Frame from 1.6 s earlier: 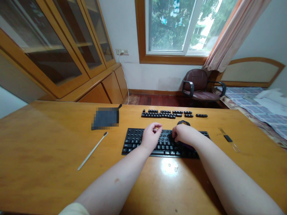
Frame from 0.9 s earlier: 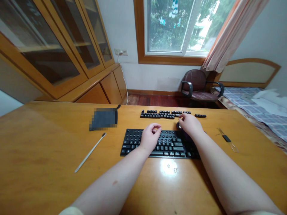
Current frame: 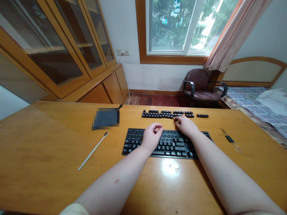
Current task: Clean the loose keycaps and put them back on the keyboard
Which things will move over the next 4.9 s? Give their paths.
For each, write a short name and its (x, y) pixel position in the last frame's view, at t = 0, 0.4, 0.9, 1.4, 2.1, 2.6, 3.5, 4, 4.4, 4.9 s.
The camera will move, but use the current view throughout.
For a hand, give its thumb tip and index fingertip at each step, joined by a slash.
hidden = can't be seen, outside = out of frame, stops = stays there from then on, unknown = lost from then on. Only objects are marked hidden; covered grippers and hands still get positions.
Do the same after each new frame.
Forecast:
purple cleaning cloth: hidden hidden (173, 136) (168, 129) (167, 128) (167, 130) (165, 131) stops
black keycap: (175, 121) (167, 126) (163, 128) hidden hidden hidden hidden hidden hidden hidden
right hand: (176, 123)/(175, 118) (168, 126)/(168, 126) (166, 127)/(166, 127) (170, 124)/(165, 123) (168, 123)/(168, 122) (167, 124)/(164, 122) (164, 130)/(162, 125) (166, 129)/(163, 127) (166, 127)/(165, 128) (166, 127)/(163, 123)

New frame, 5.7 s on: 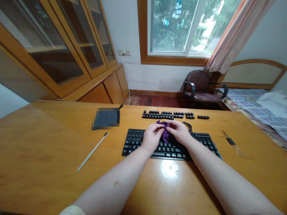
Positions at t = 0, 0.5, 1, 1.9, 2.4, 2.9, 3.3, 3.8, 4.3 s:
purple cleaning cloth: (165, 131) (165, 131) (165, 133) (166, 130) (166, 133) (167, 131) (172, 134) (172, 131) (172, 132)
right hand: (166, 129)/(163, 124) (166, 128)/(163, 124) (166, 130)/(164, 125) (167, 126)/(165, 123) (164, 130)/(165, 129) (167, 125)/(166, 125) (172, 126)/(172, 124) (165, 128)/(164, 126) (166, 127)/(164, 125)

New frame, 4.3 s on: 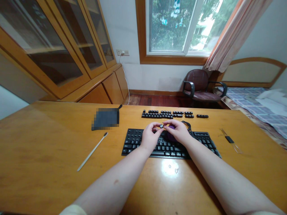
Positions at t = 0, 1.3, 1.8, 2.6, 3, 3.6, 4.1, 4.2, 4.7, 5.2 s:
black keycap: (161, 126) (162, 127) (164, 127) (170, 139) (170, 139) (170, 140) (171, 140) (171, 140) (171, 140) hidden
black keycap: (172, 118) (172, 118) (172, 118) (172, 118) (172, 118) (172, 118) (172, 118) (172, 118) (173, 124) (176, 124)
left hand: (162, 129)/(160, 125) (161, 129)/(162, 124) (161, 129)/(162, 123) (162, 130)/(163, 125) (162, 130)/(163, 125) (162, 130)/(163, 126) (162, 130)/(164, 126) (162, 130)/(164, 126) (162, 130)/(163, 127) (169, 138)/(169, 132)
right hand: (165, 127)/(163, 124) (167, 128)/(165, 125) (166, 129)/(162, 125) (174, 141)/(171, 139) (174, 141)/(171, 140) (171, 140)/(174, 134) (171, 123)/(173, 116) (170, 123)/(173, 117) (173, 124)/(172, 123) (176, 123)/(176, 124)

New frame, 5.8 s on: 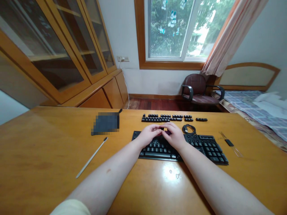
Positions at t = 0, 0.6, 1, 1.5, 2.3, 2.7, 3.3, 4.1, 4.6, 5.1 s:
purple cleaning cloth: hidden (165, 128) (165, 129) (158, 133) (160, 133) (160, 132) (160, 133) stops
left hand: (163, 131)/(163, 128) (161, 130)/(159, 127) (161, 130)/(159, 127) (159, 128)/(158, 125) (159, 129)/(157, 126) (159, 128)/(158, 125) (159, 129)/(159, 124) (160, 130)/(158, 125) (160, 132)/(162, 128) (159, 132)/(161, 128)
right hand: (163, 131)/(160, 127) (167, 127)/(164, 123) (164, 126)/(162, 121) (161, 130)/(159, 123) (164, 130)/(161, 127) (165, 129)/(160, 125) (164, 128)/(159, 125) (164, 129)/(161, 129) stops

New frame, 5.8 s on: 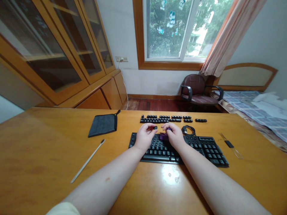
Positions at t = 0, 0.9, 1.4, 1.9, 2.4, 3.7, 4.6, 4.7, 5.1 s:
purple cleaning cloth: (164, 136) (166, 133) hidden hidden hidden hidden (169, 127) (164, 132) (163, 133)
black keycap: (155, 128) (159, 133) (181, 141) (171, 143) (172, 143) hidden hidden hidden hidden
black keycap: (167, 121) (167, 121) (167, 121) (167, 121) (167, 121) (167, 121) (165, 123) (158, 129) (158, 129)
left hand: (157, 130)/(155, 126) (159, 135)/(159, 131) (158, 133)/(160, 132) (158, 133)/(160, 132) (158, 132)/(160, 132) (158, 132)/(160, 132) (158, 131)/(160, 128) stops
right hand: (168, 131)/(164, 131) (158, 133)/(159, 130) (183, 142)/(181, 139) (173, 145)/(171, 143) (174, 144)/(171, 143) (171, 124)/(174, 119) (166, 128)/(163, 126) (162, 131)/(158, 128) (160, 134)/(156, 129)

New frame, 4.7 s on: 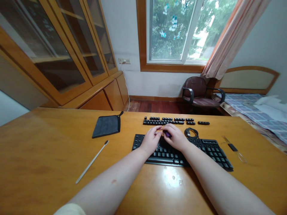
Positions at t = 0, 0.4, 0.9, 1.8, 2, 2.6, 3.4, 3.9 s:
purple cleaning cloth: (167, 134) (166, 135) (167, 135) (162, 141) (159, 138) (162, 140) (162, 138) (162, 134)

